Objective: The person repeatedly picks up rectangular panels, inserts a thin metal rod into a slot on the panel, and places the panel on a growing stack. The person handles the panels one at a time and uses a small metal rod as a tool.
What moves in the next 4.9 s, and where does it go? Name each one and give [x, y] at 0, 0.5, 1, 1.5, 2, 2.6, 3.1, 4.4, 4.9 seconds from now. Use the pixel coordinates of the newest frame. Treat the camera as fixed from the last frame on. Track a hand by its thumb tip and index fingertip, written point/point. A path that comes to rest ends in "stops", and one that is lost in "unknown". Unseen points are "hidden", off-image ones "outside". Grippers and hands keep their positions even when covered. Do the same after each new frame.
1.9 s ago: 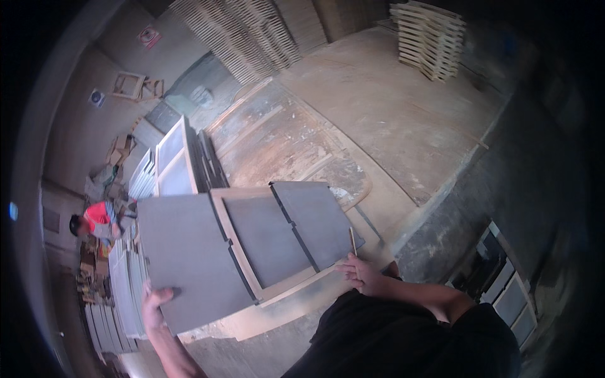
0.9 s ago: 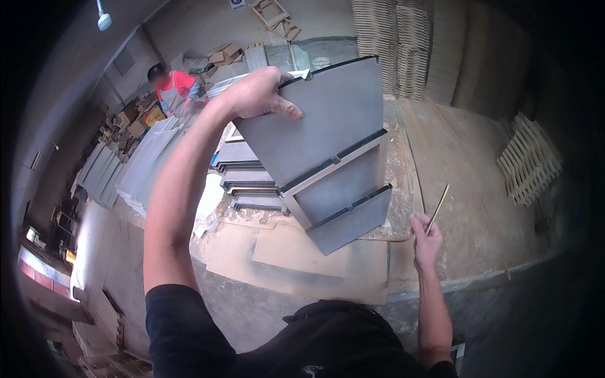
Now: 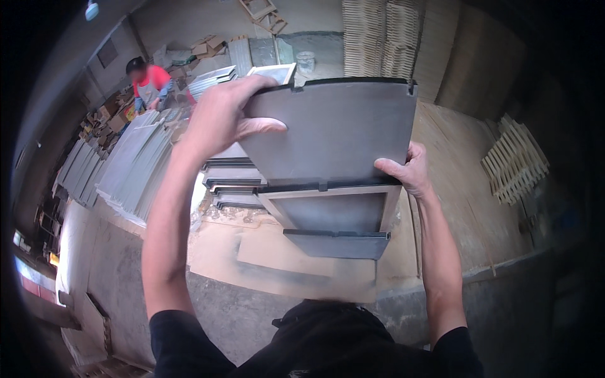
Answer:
grey panel with wooden frame and hinged door: [324, 184] [357, 193] [367, 185] [377, 190] [385, 197] [383, 210] [390, 234] [397, 211] [376, 231]
thin flat sanding stick: [443, 152] [462, 166] [492, 232] [491, 252] [494, 257] [517, 235] [522, 239] [458, 272] [370, 342]
left hand: [281, 123]/[267, 87] [341, 271]/[311, 236] [357, 282]/[331, 237] [339, 278]/[325, 245] [295, 257]/[288, 247] [318, 242]/[303, 208] [306, 260]/[293, 231] [351, 252]/[361, 223] [327, 253]/[332, 236]
right hand: [378, 162]/[379, 148] [409, 185]/[414, 175] [415, 223]/[431, 208] [417, 231]/[432, 220] [425, 235]/[439, 225] [456, 235]/[471, 213] [470, 229]/[476, 212] [410, 231]/[437, 233] [318, 274]/[336, 257]

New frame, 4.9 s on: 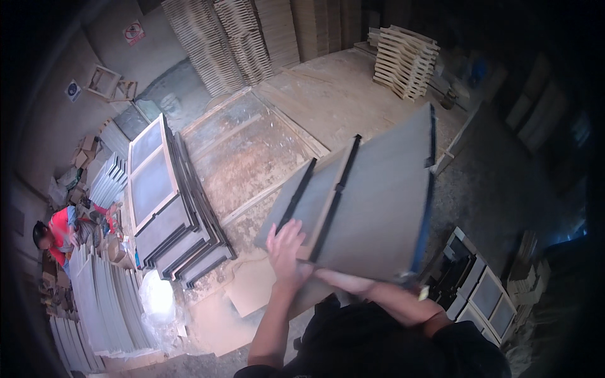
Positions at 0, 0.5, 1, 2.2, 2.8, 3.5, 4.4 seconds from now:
grey panel with wooden frame and hinged door: [336, 198] [366, 232] [374, 243] [378, 237] [370, 235] [365, 241] [410, 229]
thin flat sanding stick: [411, 286] [430, 289] [415, 312] [450, 253] [445, 247] [444, 257] [483, 288]
left hand: [311, 250]/[304, 233] [405, 285]/[400, 274] [417, 292]/[419, 282] [429, 287]/[435, 271] [326, 211]/[323, 174] [316, 206]/[322, 193] [379, 255]/[367, 224]
right hand: [320, 272]/[321, 246] [409, 299]/[419, 286] [427, 322]/[425, 308] [440, 277]/[436, 268] [430, 268]/[436, 262] [435, 270]/[441, 270] [481, 284]/[473, 283]

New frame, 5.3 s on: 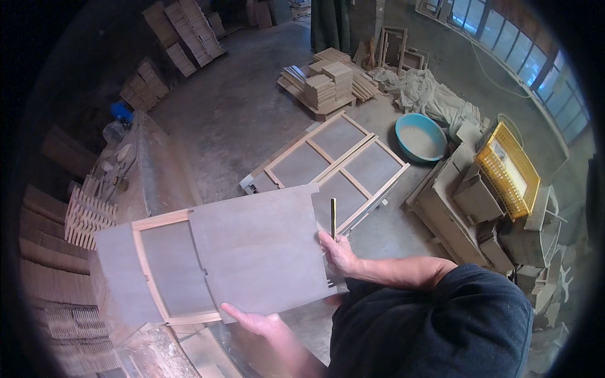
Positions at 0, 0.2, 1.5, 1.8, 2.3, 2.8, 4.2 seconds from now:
grey panel with wooden frame and hinged door: [189, 266] [217, 261] [350, 200] [349, 204] [353, 201] [351, 194] [351, 194]
thin flat sanding stick: [334, 219] [340, 215] [393, 147] [401, 157] [407, 158] [412, 150] [275, 283]
left hand: [222, 306]/[227, 287] [254, 290]/[258, 274] [370, 243]/[360, 247] [325, 244]/[315, 260] [331, 240]/[320, 253] [342, 250]/[326, 264] [333, 354]/[341, 352]
right hand: [316, 235]/[311, 241] [327, 226]/[325, 233] [392, 155]/[396, 152] [399, 162]/[407, 163] [403, 163]/[412, 168] [407, 157]/[415, 159] [283, 287]/[289, 278]

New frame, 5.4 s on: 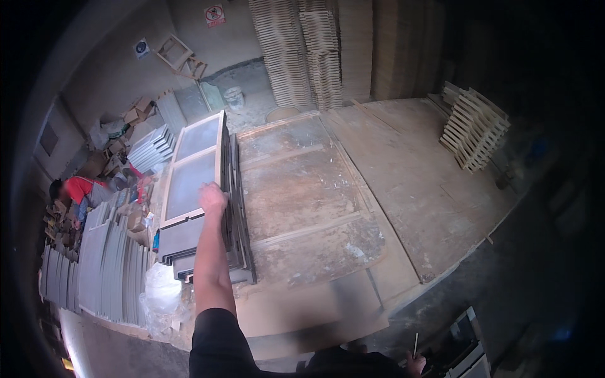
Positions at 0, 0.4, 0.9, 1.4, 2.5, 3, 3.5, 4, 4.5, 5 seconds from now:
grey panel with wooden frame and hinged door: [194, 165] [194, 166] [197, 164] [202, 161] [224, 151] [226, 149] [241, 141] [264, 126] [322, 140] [462, 189]
thin flat sanding stick: [415, 346] [412, 350] [408, 330] [404, 353] [407, 335] [407, 326] [404, 329] [404, 324] [408, 303] [444, 257]
left hand: [224, 195]/[213, 189] [220, 193]/[213, 187] [224, 191]/[212, 180] [225, 173]/[216, 164] [235, 172]/[233, 161] [222, 168]/[221, 158] [224, 163]/[220, 151] [233, 144]/[233, 134] [302, 117]/[301, 112] [451, 181]/[457, 177]
right hand: [407, 353]/[411, 357] [404, 356]/[409, 361] [401, 338]/[404, 345] [397, 358]/[402, 364] [403, 344]/[404, 348] [402, 333]/[403, 337] [399, 336]/[399, 339] [399, 330]/[398, 334] [403, 309]/[406, 302] [445, 258]/[470, 229]

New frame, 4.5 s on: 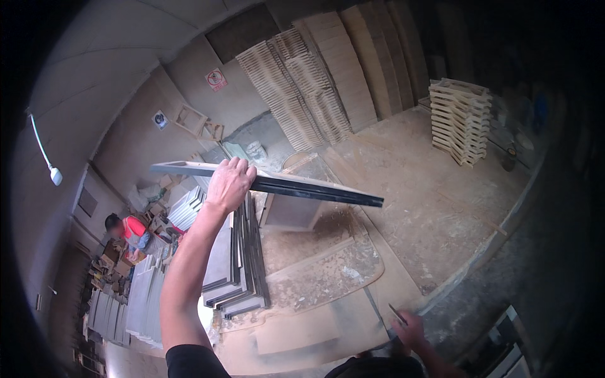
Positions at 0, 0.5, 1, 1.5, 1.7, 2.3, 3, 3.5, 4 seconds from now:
grey panel with wooden frame and hinged door: [269, 189] [325, 204] [367, 224] [407, 181] [417, 194] [420, 189] [423, 199] [427, 195] [431, 187]
thin flat sanding stick: [398, 315] [335, 263] [430, 303] [511, 317] [506, 320] [455, 262] [455, 250] [428, 291] [345, 281]
left hand: [248, 178]/[246, 175] [270, 206]/[267, 202] [357, 257]/[388, 240] [264, 277]/[254, 263] [275, 274]/[263, 262] [320, 264]/[314, 261] [349, 273]/[343, 273] [351, 276]/[347, 278] [355, 273]/[349, 276]
right hand: [392, 322]/[396, 315] [356, 264]/[366, 235] [428, 290]/[442, 273] [464, 309]/[482, 287] [458, 308]/[475, 288] [442, 251]/[454, 237] [443, 248]/[456, 234] [425, 298]/[426, 290] [358, 295]/[362, 291]

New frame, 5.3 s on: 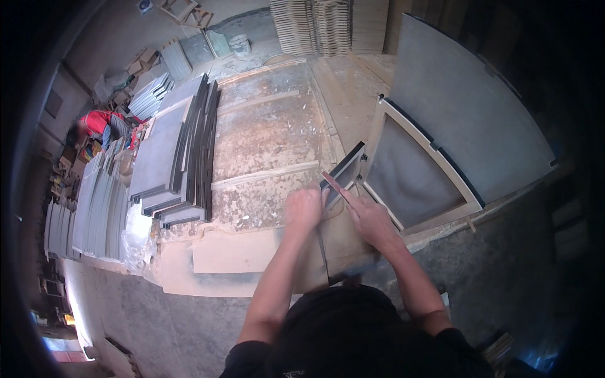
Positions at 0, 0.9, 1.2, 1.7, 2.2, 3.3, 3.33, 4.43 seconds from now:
grey panel with wooden frame and hinged door: [427, 151] [424, 153] [426, 152] [409, 157] [414, 176] [455, 192] [454, 191] [359, 192]
thin flat sanding stick: [339, 189] [429, 216] [519, 201] [505, 190] [548, 201] [515, 227] [518, 226] [485, 159]
left hand: [327, 191]/[312, 192] [326, 190]/[312, 194] [325, 190]/[310, 193] [346, 205]/[335, 196] [345, 214]/[323, 172] [332, 234]/[317, 219] [336, 238]/[320, 217] [306, 220]/[302, 224]
right hand: [352, 208]/[345, 189] [418, 217]/[426, 202] [486, 196]/[508, 193] [458, 193]/[468, 180] [499, 209]/[503, 191] [498, 196]/[502, 177] [498, 199]/[499, 176] [453, 188]/[447, 174]

